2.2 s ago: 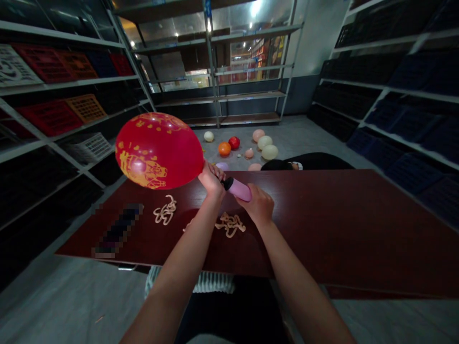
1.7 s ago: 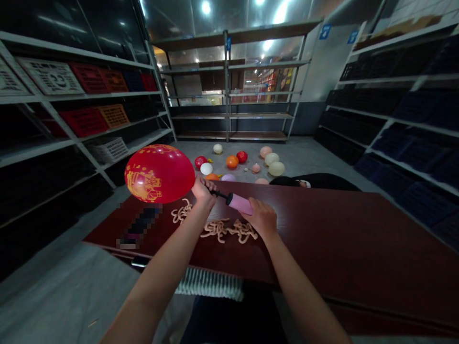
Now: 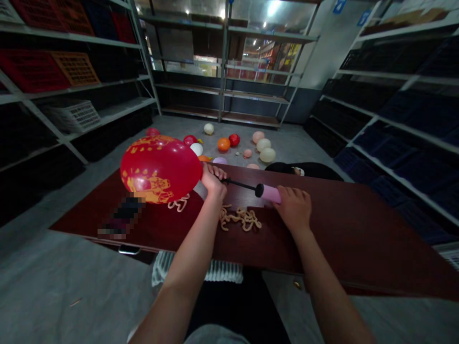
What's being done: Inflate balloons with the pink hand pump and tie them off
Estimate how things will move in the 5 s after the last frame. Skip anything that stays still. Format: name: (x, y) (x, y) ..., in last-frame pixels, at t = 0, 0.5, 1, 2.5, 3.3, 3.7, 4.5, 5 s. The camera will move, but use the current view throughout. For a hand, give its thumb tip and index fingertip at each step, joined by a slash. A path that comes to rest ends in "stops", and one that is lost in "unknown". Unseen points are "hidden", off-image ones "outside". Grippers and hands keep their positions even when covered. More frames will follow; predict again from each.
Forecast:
red balloon with gold print: (161, 169) (164, 160) (157, 171) (147, 176) (103, 52) (216, 77) (27, 133) (134, 97)
pink hand pump: (271, 194) (283, 199) (250, 187) (245, 186) (256, 182) (256, 181) (241, 192) (254, 185)
left hand: (206, 162)/(211, 174) (212, 159)/(220, 177) (210, 160)/(219, 178) (209, 159)/(217, 176) (202, 108)/(205, 132) (250, 130)/(248, 151) (164, 136)/(164, 158) (229, 116)/(228, 146)
right hand: (276, 199)/(279, 189) (284, 201)/(286, 192) (252, 190)/(256, 181) (248, 189)/(249, 179) (248, 188)/(254, 182) (244, 187)/(251, 184) (239, 197)/(242, 189) (244, 191)/(249, 185)

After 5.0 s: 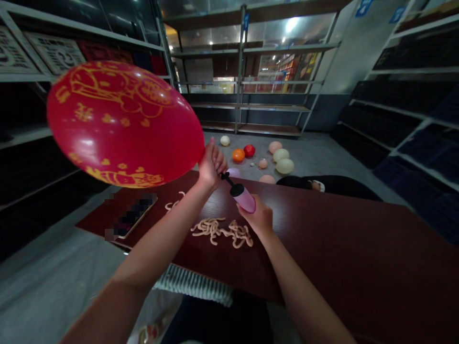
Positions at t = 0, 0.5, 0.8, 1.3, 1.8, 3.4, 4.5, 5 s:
red balloon with gold print: (125, 125) (173, 125) (155, 145) (87, 70) (193, 122) (170, 135) (159, 170) (118, 154)
pink hand pump: (245, 199) (245, 196) (230, 203) (232, 197) (247, 193) (237, 195) (245, 212) (242, 232)
left hand: (212, 133)/(213, 161) (227, 152)/(226, 170) (198, 162)/(196, 175) (173, 120)/(173, 148) (231, 150)/(230, 167) (217, 159)/(214, 170) (215, 173)/(215, 188) (184, 175)/(178, 188)
right hand: (239, 205)/(247, 199) (239, 203)/(248, 196) (231, 209)/(237, 199) (231, 204)/(238, 197) (242, 198)/(251, 195) (237, 201)/(245, 196) (232, 208)/(234, 192) (222, 232)/(220, 219)

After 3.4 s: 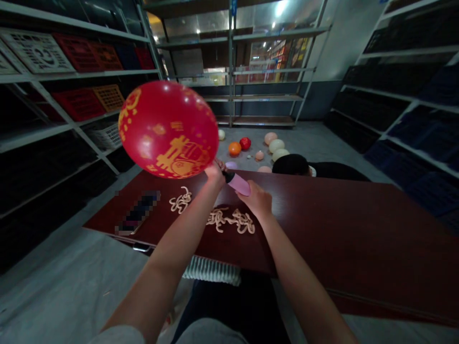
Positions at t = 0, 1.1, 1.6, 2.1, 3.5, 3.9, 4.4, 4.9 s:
red balloon with gold print: (169, 130) (161, 165) (118, 152) (249, 159) (219, 156) (231, 150) (248, 149) (248, 156)
pink hand pump: (239, 184) (248, 200) (245, 219) (240, 211) stops
beige string piece: (217, 219) (217, 219) (217, 219) (217, 219) (217, 219) (208, 221) (212, 200) (228, 207)
left hand: (216, 152)/(215, 162) (216, 165)/(217, 179) (185, 169)/(181, 182) (220, 195)/(221, 194) (211, 203)/(205, 200) (204, 230)/(201, 231) (217, 167)/(218, 175) (248, 182)/(251, 181)
right hand: (238, 191)/(246, 186) (234, 198)/(235, 182) (227, 220)/(224, 209) (219, 204)/(206, 189) (226, 189)/(227, 188) (231, 187)/(232, 186) (243, 185)/(241, 183) (246, 187)/(242, 184)

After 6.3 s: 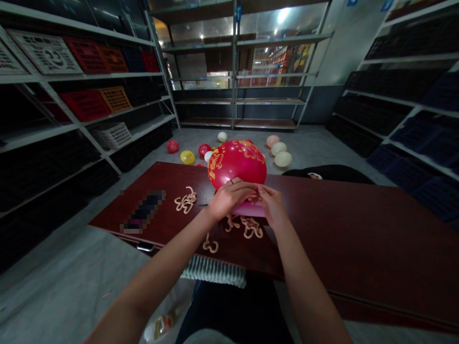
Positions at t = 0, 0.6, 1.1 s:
red balloon with gold print: (237, 167) (246, 166) (252, 165)
beige string piece: (233, 215) (242, 191) (241, 198)
left hand: (252, 197)/(257, 193) (247, 181)/(249, 180) (256, 179)/(255, 178)
right hand: (257, 187)/(252, 187) (264, 185)/(259, 190) (242, 195)/(242, 194)

